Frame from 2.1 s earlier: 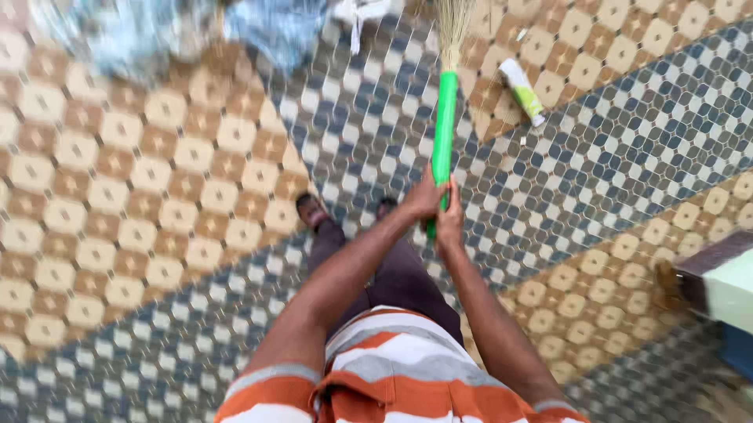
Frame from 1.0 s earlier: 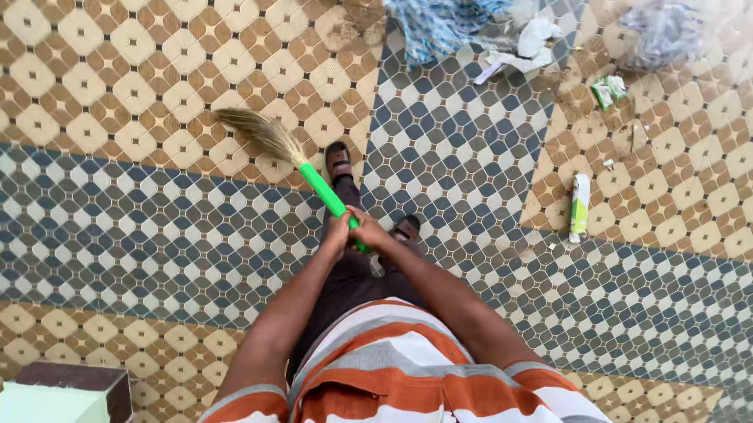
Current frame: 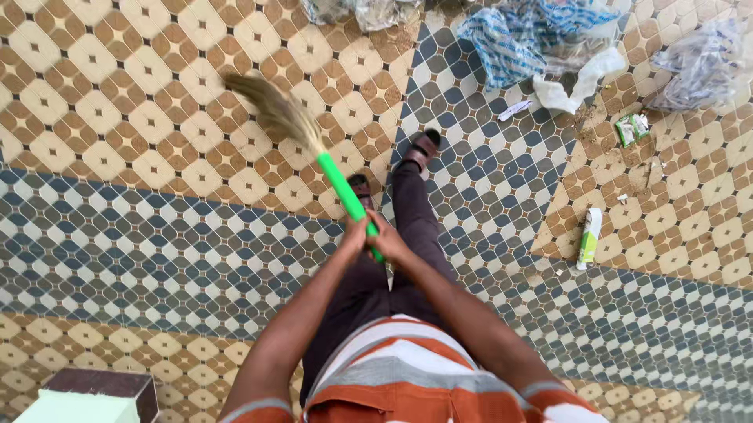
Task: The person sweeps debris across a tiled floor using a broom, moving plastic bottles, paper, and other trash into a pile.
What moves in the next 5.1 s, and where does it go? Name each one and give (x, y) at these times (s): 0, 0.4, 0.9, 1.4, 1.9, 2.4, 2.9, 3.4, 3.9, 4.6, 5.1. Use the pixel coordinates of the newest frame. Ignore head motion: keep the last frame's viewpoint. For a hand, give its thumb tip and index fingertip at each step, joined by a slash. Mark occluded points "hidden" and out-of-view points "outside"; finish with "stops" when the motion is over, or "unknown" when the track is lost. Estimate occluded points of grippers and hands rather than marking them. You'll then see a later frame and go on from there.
grass broom with green handle: (325, 159) (490, 89) (505, 33) (385, 5) (556, 13) (433, 41) (479, 92) (577, 147) (384, 91) (525, 40) (431, 5)
blue patterned plastic bag: (529, 35) outside outside hidden hidden hidden hidden hidden hidden outside outside
large crumpled clear-blue plastic wrap: (359, 12) (359, 12) (359, 12) outside outside hidden hidden hidden hidden outside outside
long white paper strip: (579, 85) (579, 85) (649, 53) (678, 18) (645, 1) (634, 81) stops
left hand: (367, 214)/(363, 210) (494, 168)/(484, 170) (495, 169)/(474, 154) (409, 88)/(408, 91) (504, 119)/(488, 114) (432, 133)/(416, 128) (457, 192)/(446, 185) (526, 217)/(508, 205) (410, 183)/(397, 182) (511, 154)/(507, 150) (463, 91)/(454, 101)
right hand: (365, 239)/(367, 205) (475, 183)/(487, 165) (499, 188)/(519, 145) (401, 104)/(407, 81) (494, 114)/(520, 103) (430, 133)/(442, 117) (450, 203)/(475, 178) (513, 210)/(542, 205) (427, 195)/(428, 161) (502, 170)/(526, 130) (443, 114)/(454, 92)

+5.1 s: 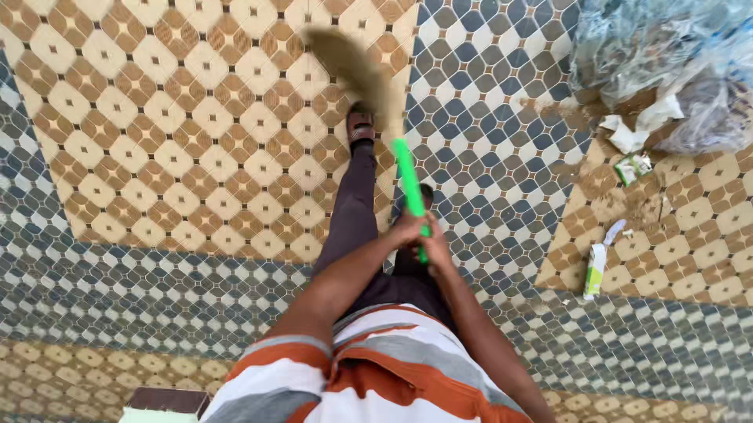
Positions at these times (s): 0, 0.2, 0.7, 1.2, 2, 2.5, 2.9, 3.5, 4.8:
grass broom with green handle: (400, 143) (472, 128) (295, 77) (487, 34) outside outside outside outside outside
left hand: (435, 216)/(430, 218) (462, 212)/(455, 196) (349, 150)/(349, 148) (462, 133)/(450, 141) (515, 59)/(502, 60) outside/(423, 4) outside outside outside
right hand: (416, 244)/(427, 216) (435, 232)/(459, 207) (338, 176)/(345, 138) (440, 150)/(470, 121) (485, 59)/(495, 53) outside outside outside outside

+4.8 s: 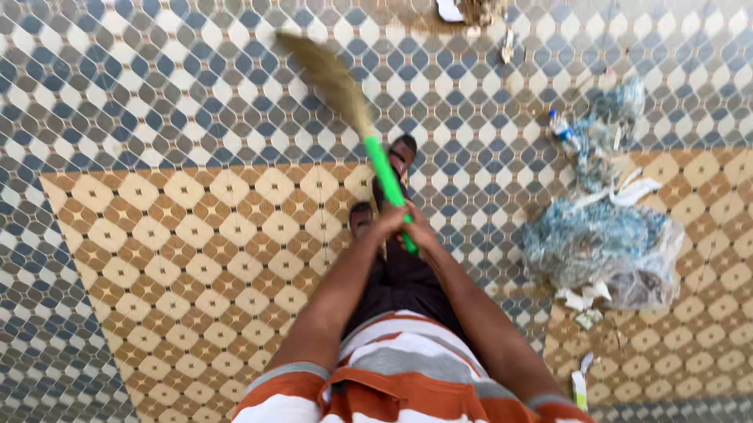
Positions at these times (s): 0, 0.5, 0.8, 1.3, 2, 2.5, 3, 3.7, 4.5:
grass broom with green handle: (372, 141) (408, 92) (363, 85) (406, 33) outside outside (390, 51) outside outside
white paper sheet: (449, 9) (449, 9) (449, 9) outside (488, 11) stops
clump of shredded paper scraps: (480, 11) (480, 11) (480, 11) outside outside stops
left hand: (409, 202)/(409, 204) (438, 191)/(440, 193) (401, 153)/(401, 164) (423, 165)/(420, 152) (313, 67)/(318, 81) (326, 111)/(322, 104) (385, 139)/(379, 146) (515, 148)/(512, 148) (344, 4)/(343, 19)
right hand: (401, 226)/(406, 201) (429, 212)/(445, 174) (389, 175)/(396, 147) (392, 167)/(417, 120) (293, 89)/(310, 74) (303, 123)/(331, 103) (367, 145)/(386, 133) (505, 149)/(543, 127) (322, 16)/(334, 6)

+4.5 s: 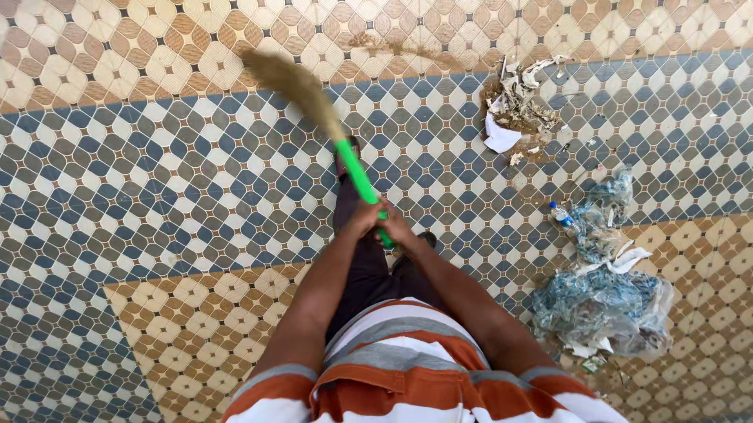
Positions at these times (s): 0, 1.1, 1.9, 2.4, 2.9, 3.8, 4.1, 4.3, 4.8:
grass broom with green handle: (342, 145) (479, 51) outside outside outside outside outside outside outside
left hand: (386, 199)/(384, 205) (475, 131)/(467, 136) (471, 45)/(464, 54) (526, 21)/(513, 20) outside outside outside outside outside
right hand: (372, 218)/(377, 198) (456, 135)/(471, 125) (469, 45)/(479, 29) outside outside outside outside outside outside

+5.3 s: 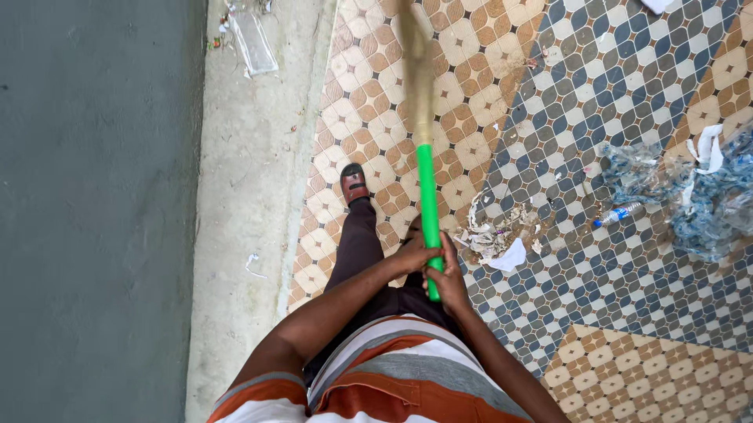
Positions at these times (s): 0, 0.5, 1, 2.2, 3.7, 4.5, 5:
grass broom with green handle: (424, 149) (458, 91) outside outside (557, 166) outside outside
left hand: (440, 250)/(436, 243) (465, 177)/(446, 171) (437, 124)/(427, 116) (453, 76)/(443, 86) (459, 204)/(446, 197) outside outside
right hand: (428, 268)/(446, 232) (448, 184)/(464, 162) (438, 129)/(452, 93) (439, 57)/(462, 51) (450, 178)/(474, 194) outside outside

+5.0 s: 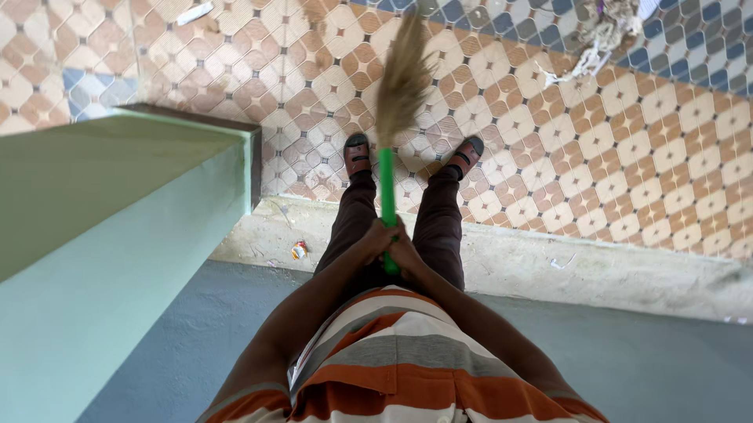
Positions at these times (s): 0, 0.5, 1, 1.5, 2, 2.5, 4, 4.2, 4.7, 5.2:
grass broom with green handle: (385, 150) (459, 100) (547, 155) (547, 58) (651, 158) (551, 12) (686, 47) outside outside (726, 86)
white paper sheet: (647, 7) (647, 7) (647, 7) (647, 7) (647, 7) (647, 7) outside outside outside outside
clump of shredded paper scraps: (606, 35) (606, 35) (606, 35) (606, 35) (606, 35) (606, 35) outside outside outside outside
left hand: (397, 227)/(388, 222) (443, 208)/(433, 186) (522, 212)/(506, 211) (528, 167)/(508, 157) (599, 204)/(581, 196) (522, 126)/(504, 124) (637, 121)/(616, 119) (623, 86)/(605, 95) (680, 54)/(651, 52) (685, 158)/(656, 157)
right hand: (381, 245)/(393, 212) (427, 229)/(451, 194) (504, 204)/(508, 197) (529, 183)/(540, 152) (611, 189)/(606, 185) (540, 127)/(559, 94) (643, 124)/(657, 104) (642, 96)/(652, 65) (710, 77)/(732, 21) (697, 143)/(692, 136)

